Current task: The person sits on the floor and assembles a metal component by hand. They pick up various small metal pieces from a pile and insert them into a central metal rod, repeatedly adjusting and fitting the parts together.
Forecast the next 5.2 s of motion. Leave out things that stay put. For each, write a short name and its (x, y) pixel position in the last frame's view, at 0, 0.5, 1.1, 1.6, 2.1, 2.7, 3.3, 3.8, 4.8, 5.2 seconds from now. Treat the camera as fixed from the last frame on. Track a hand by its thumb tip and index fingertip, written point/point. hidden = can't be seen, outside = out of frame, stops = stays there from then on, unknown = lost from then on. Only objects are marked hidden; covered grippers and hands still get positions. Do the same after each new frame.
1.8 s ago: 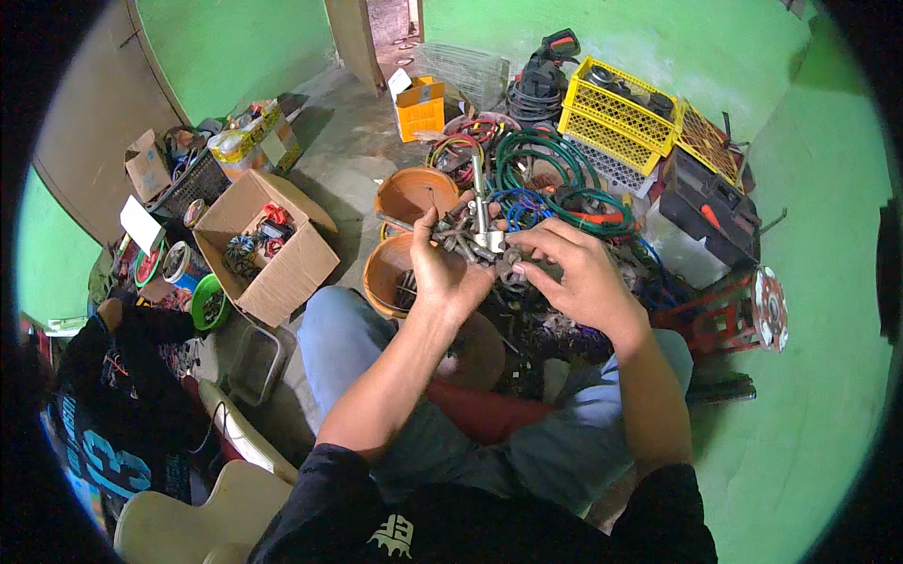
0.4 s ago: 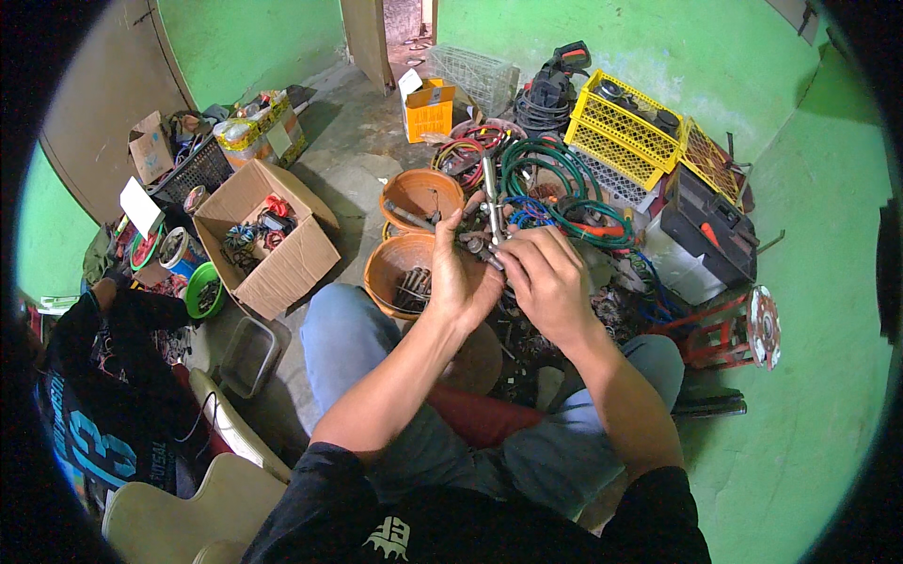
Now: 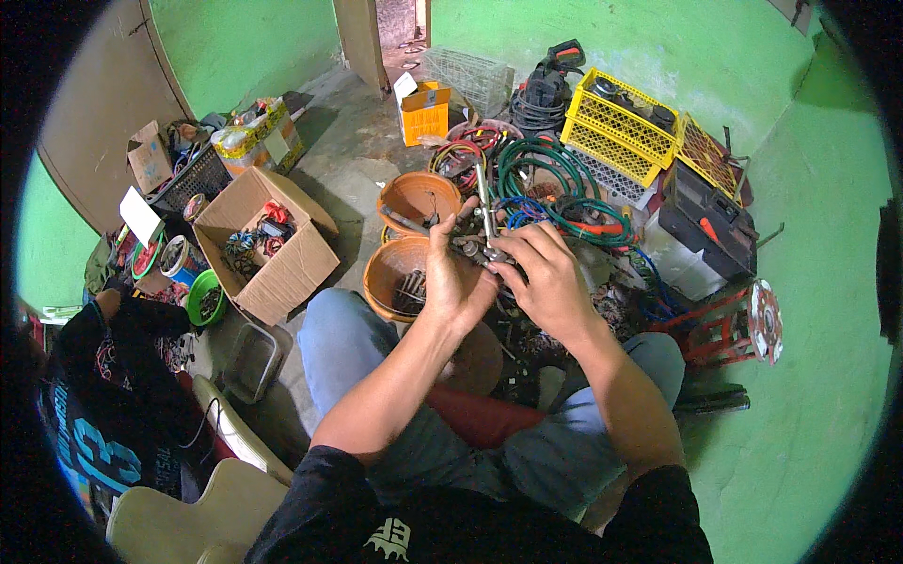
bunch of metal rods and parts: (477, 244) (485, 247) (497, 256) (484, 258) (474, 259) (442, 239) (474, 250) (476, 249) (478, 242) (469, 256)
dark metal socket: hidden hidden hidden (508, 300) (499, 302) (606, 283) (569, 264) hidden hidden hidden
left hand: (451, 214)/(480, 199) (457, 215)/(490, 199) (467, 217)/(507, 206) (457, 223)/(493, 214) (445, 221)/(477, 217) (407, 210)/(435, 201) (435, 215)/(462, 209) (433, 209)/(468, 208) (436, 206)/(483, 207) (422, 216)/(460, 215)
right hand: (502, 263)/(502, 245) (524, 238)/(520, 232) (528, 236)/(516, 237) (513, 264)/(514, 251) (508, 286)/(502, 270) (580, 261)/(579, 249) (572, 261)/(575, 256) (528, 230)/(534, 222) (485, 260)/(499, 247) (510, 262)/(513, 239)

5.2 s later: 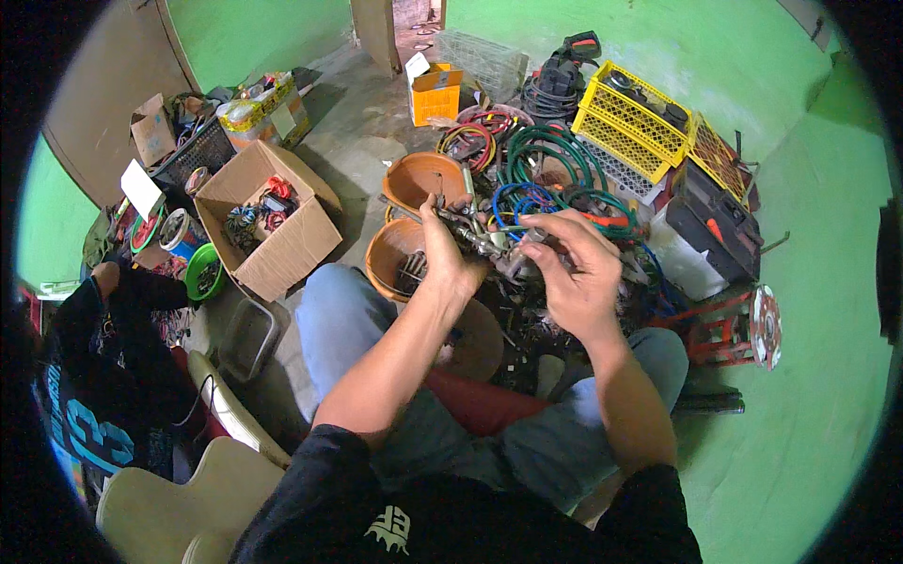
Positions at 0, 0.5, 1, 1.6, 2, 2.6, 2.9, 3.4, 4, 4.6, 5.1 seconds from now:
bunch of metal rods and parts: (478, 237) (444, 231) (379, 251) (394, 245) (460, 253) (502, 253) (503, 251) (490, 250) (459, 251) (477, 250) (484, 254)
short dark metal bit: (519, 255) (537, 215) (456, 225) hidden hidden hidden hidden hidden hidden hidden hidden
small metal pin: hidden hidden hidden hidden hidden hidden hidden hidden (605, 217) (589, 233) hidden
left hand: (433, 194)/(472, 195) (396, 193)/(432, 182) (320, 223)/(367, 212) (324, 217)/(391, 204) (387, 202)/(471, 200) (432, 194)/(522, 202) (441, 193)/(525, 203) (422, 188)/(511, 194) (393, 193)/(470, 188) (431, 185)/(495, 190) (455, 202)/(500, 195)
right hand: (524, 245)/(529, 221) (527, 223)/(530, 200) (460, 219)/(465, 211) (457, 191)/(457, 183) (490, 215)/(483, 196) (544, 244)/(540, 225) (526, 257)/(535, 241) (518, 239)/(521, 232) (610, 188)/(602, 186) (588, 235)/(592, 226) (560, 225)/(561, 219)

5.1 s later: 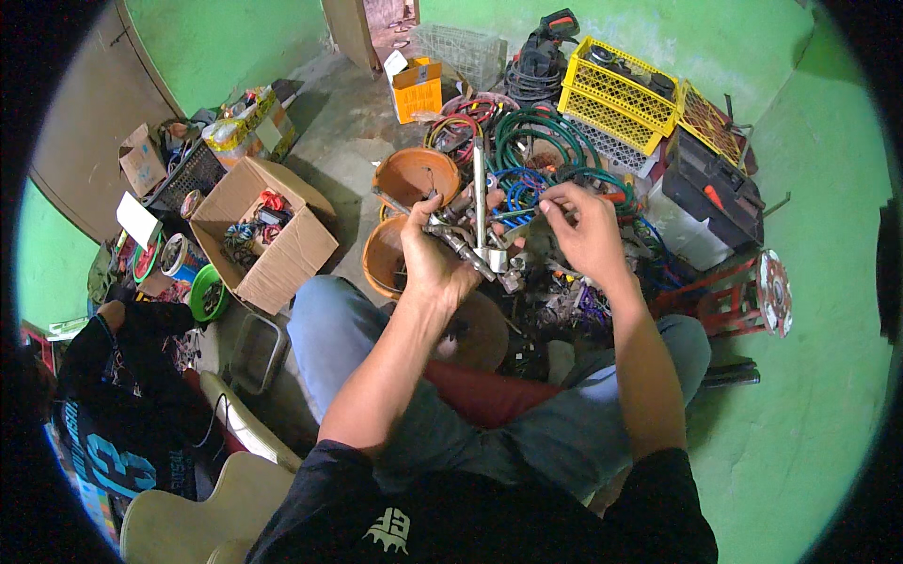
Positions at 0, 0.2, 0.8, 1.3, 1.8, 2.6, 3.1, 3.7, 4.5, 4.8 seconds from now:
dark metal bolt: hidden hidden hidden hidden hidden (527, 229) (647, 162) (585, 229) hidden hidden
left hand: (436, 196)/(482, 184) (437, 197)/(486, 179) (449, 204)/(500, 186) (450, 204)/(500, 185) (437, 201)/(481, 176) (437, 200)/(477, 181) (423, 204)/(458, 185) (425, 206)/(462, 186) (421, 207)/(461, 187) (424, 208)/(466, 192)
right hand: (548, 208)/(549, 201) (530, 226)/(529, 220) (500, 249)/(512, 247) (504, 237)/(508, 242) (518, 218)/(514, 220) (539, 207)/(518, 214) (655, 161)/(637, 161) (583, 231)/(592, 225) (529, 245)/(526, 241) (515, 255)/(516, 243)

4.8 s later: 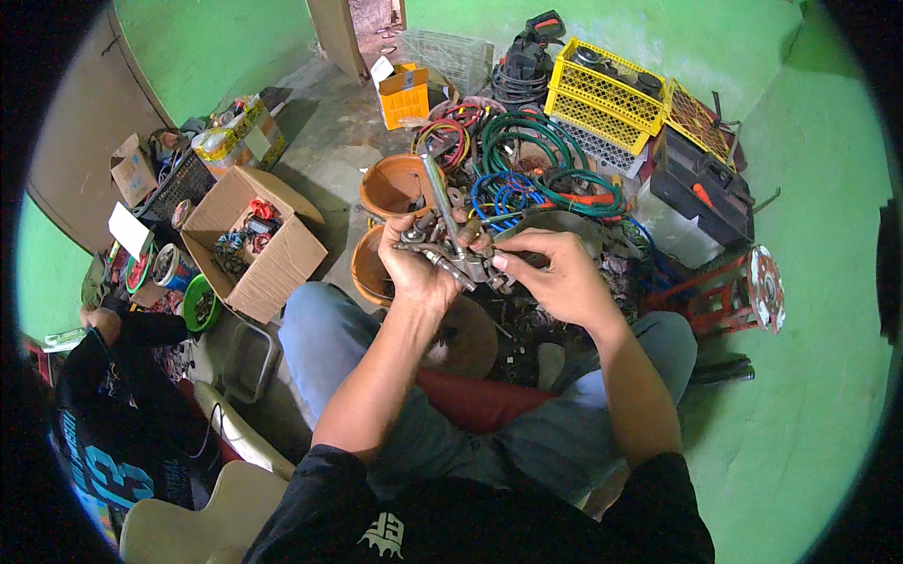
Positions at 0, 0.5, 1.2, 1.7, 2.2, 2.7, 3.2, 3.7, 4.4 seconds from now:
bunch of metal rods and parts: (450, 250) (447, 246) (446, 242) (442, 241) (438, 243) (437, 241) (386, 237) (356, 258) (341, 264)
small silver metal fitting: hidden hidden hidden hidden hidden (494, 269) (582, 222) (471, 233) hidden
left hand: (407, 216)/(448, 198) (405, 218)/(444, 199) (400, 215)/(439, 190) (405, 211)/(446, 186) (405, 211)/(434, 201) (402, 212)/(423, 198) (354, 217)/(374, 203) (319, 243)/(339, 225) (302, 254)/(321, 237)
right hand: (499, 260)/(500, 248) (500, 257)/(511, 241) (498, 256)/(505, 241) (503, 241)/(506, 232) (488, 258)/(491, 236) (484, 267)/(495, 258) (564, 228)/(567, 216) (467, 241)/(470, 228) (416, 203)/(414, 190)

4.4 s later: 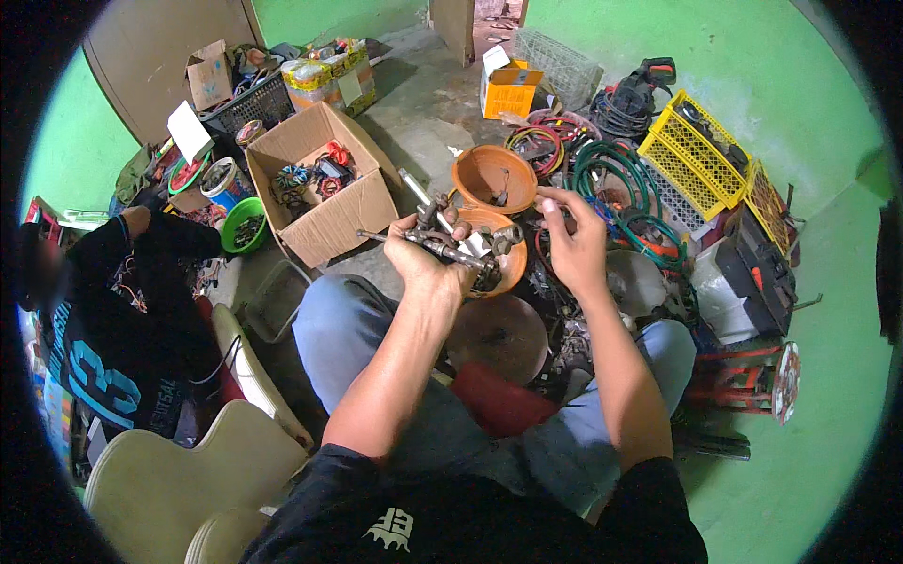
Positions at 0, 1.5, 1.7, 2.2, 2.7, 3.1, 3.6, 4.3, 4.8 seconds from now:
bunch of metal rods and parts: (449, 238) (533, 241) (536, 240) (531, 239) (531, 240) (527, 241) (482, 223) (447, 237) (432, 254)
rusty metal tube socket: hidden (588, 276) (593, 272) (594, 276) (601, 281) (598, 276) (627, 243) (524, 253) (518, 268)
left hand: (410, 214)/(437, 204) (515, 200)/(549, 198) (518, 201)/(552, 200) (508, 198)/(543, 202) (500, 201)/(541, 203) (505, 199)/(534, 205) (454, 186)/(481, 184) (415, 208)/(446, 197) (403, 234)/(426, 233)
right hand: (544, 206)/(542, 193) (582, 287)/(589, 261) (585, 283)/(592, 257) (584, 289)/(595, 255) (579, 291)/(591, 257) (586, 284)/(591, 260) (653, 246)/(632, 233) (529, 247)/(534, 239) (509, 269)/(518, 263)

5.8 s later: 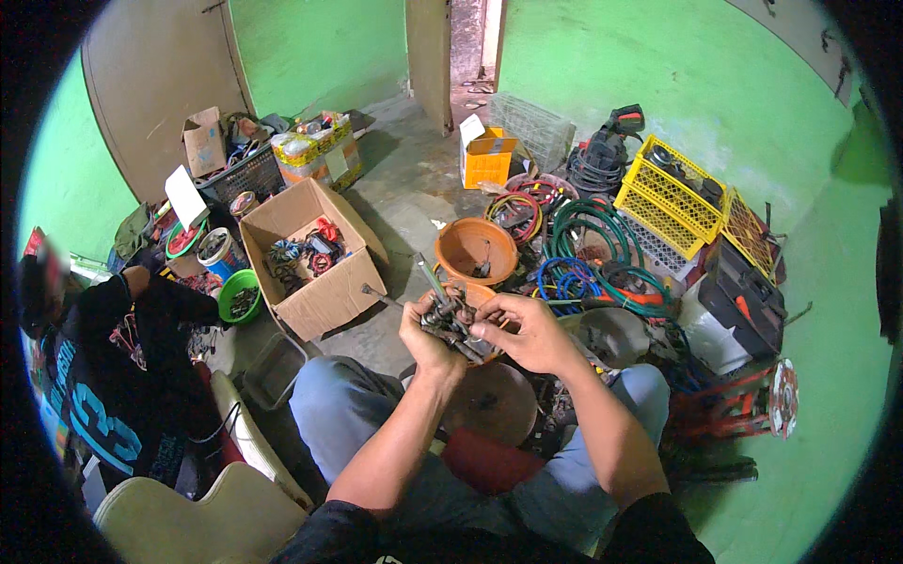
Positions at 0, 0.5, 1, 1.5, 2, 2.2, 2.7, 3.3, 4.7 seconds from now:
bunch of metal rods and parts: (450, 321) (489, 318) (517, 327) (515, 314) (532, 324) (536, 322) (543, 319) (528, 307) (518, 313)
thin metal bit: hidden hidden (611, 294) (635, 305) (634, 311) (627, 324) hidden hidden hidden
left hand: (420, 300)/(447, 292) (459, 290)/(491, 286) (489, 293)/(519, 301) (491, 281)/(521, 282) (514, 285)/(540, 294) (518, 286)/(544, 295) (522, 278)/(551, 288) (505, 262)/(533, 273) (494, 276)/(520, 286)
right hand: (477, 329)/(480, 322) (523, 326)/(521, 324) (624, 293)/(614, 292) (635, 318)/(644, 303) (639, 312)/(643, 305) (632, 320)/(633, 318) (610, 312)/(612, 312) (571, 339)/(578, 317) (582, 314)/(566, 318)

